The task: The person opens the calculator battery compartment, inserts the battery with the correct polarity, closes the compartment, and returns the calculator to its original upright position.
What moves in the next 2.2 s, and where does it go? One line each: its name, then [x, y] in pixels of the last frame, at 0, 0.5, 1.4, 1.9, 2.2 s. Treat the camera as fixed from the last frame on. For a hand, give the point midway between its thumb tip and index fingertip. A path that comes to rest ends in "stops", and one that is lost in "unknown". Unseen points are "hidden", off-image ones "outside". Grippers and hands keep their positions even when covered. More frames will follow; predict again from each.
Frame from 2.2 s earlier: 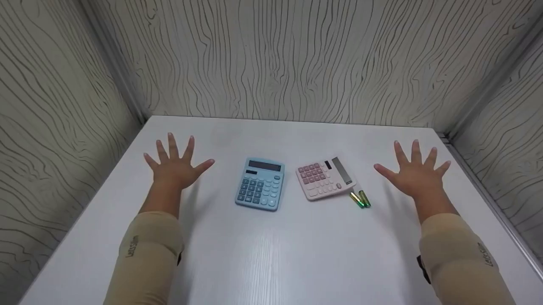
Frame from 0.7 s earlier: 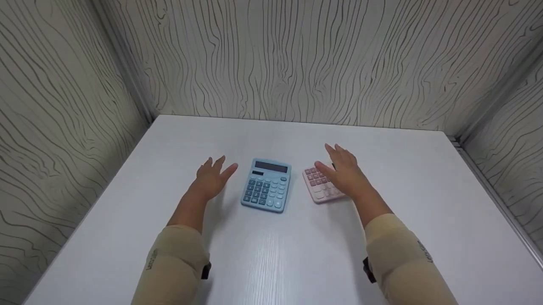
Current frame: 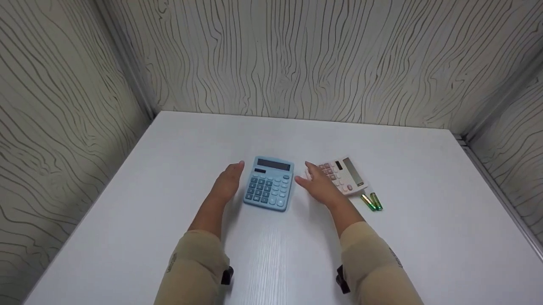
light blue calculator: [270, 183] [270, 183] [272, 188] [276, 182] [280, 178]
left hand: [246, 169] [251, 173] [256, 191] [261, 188] [265, 184]
right hand: [306, 176] [297, 187] [299, 197] [303, 192] [308, 188]

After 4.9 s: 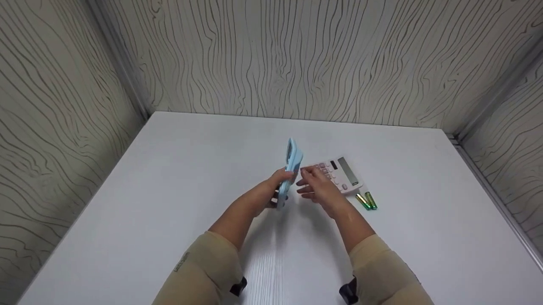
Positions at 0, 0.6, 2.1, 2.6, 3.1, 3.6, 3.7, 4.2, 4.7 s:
light blue calculator: [289, 172] [292, 181] [296, 208] [294, 222] [292, 227] stops
light blue battery cover: hidden [297, 164] [300, 193] [295, 206] [292, 210] stops
left hand: [301, 177] [297, 174] [289, 193] [283, 208] [281, 215] stops
right hand: [308, 177] [306, 176] [316, 197] [312, 209] [306, 215] [305, 217] [305, 217] [299, 217] [294, 217]

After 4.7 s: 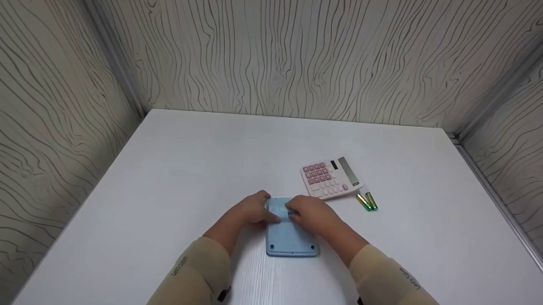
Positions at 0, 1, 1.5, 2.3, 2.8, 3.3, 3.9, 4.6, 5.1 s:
light blue battery cover: [288, 209] [288, 206] [287, 202] [322, 202] [323, 210] [322, 211] [323, 212] stops
right hand: [294, 218] [295, 218] [298, 215] [331, 214] [334, 219] [332, 222] [333, 224] [359, 207] [375, 204]

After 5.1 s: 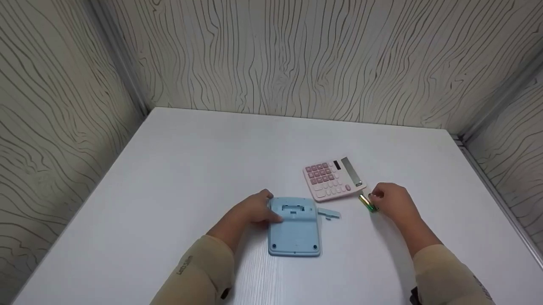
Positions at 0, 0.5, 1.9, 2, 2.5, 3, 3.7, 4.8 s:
green and gold battery: hidden [374, 199] [378, 192] [377, 190] [358, 189] [333, 194] [303, 199] [295, 202]
right hand: [378, 205] [381, 207] [381, 194] [381, 192] [362, 190] [336, 197] [308, 202] [296, 210]

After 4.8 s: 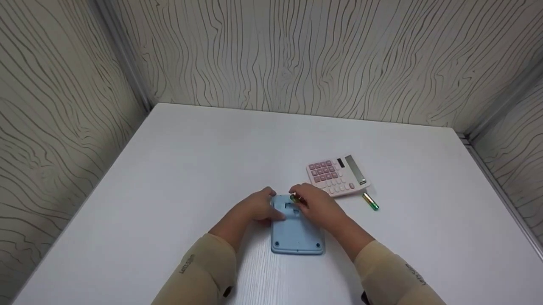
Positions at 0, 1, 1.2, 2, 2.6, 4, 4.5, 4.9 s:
right hand: [299, 208] [294, 213] [295, 214] [295, 216] [296, 215] [320, 206] [329, 212] [334, 221]

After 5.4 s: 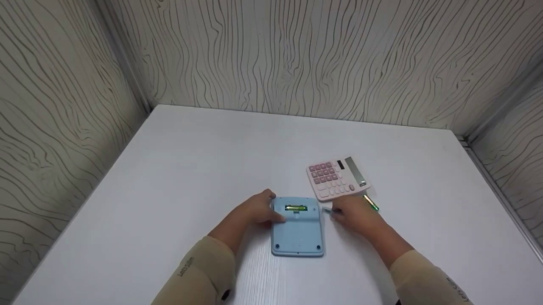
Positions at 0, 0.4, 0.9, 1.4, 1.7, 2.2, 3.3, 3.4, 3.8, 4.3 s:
light blue battery cover: [329, 211] [328, 202] [311, 200] [296, 204] [291, 203] [291, 206] [291, 209] [291, 209] [290, 209] [296, 209]
right hand: [337, 222] [339, 215] [322, 212] [308, 215] [303, 217] [300, 219] [300, 222] [300, 222] [301, 221] [310, 219]

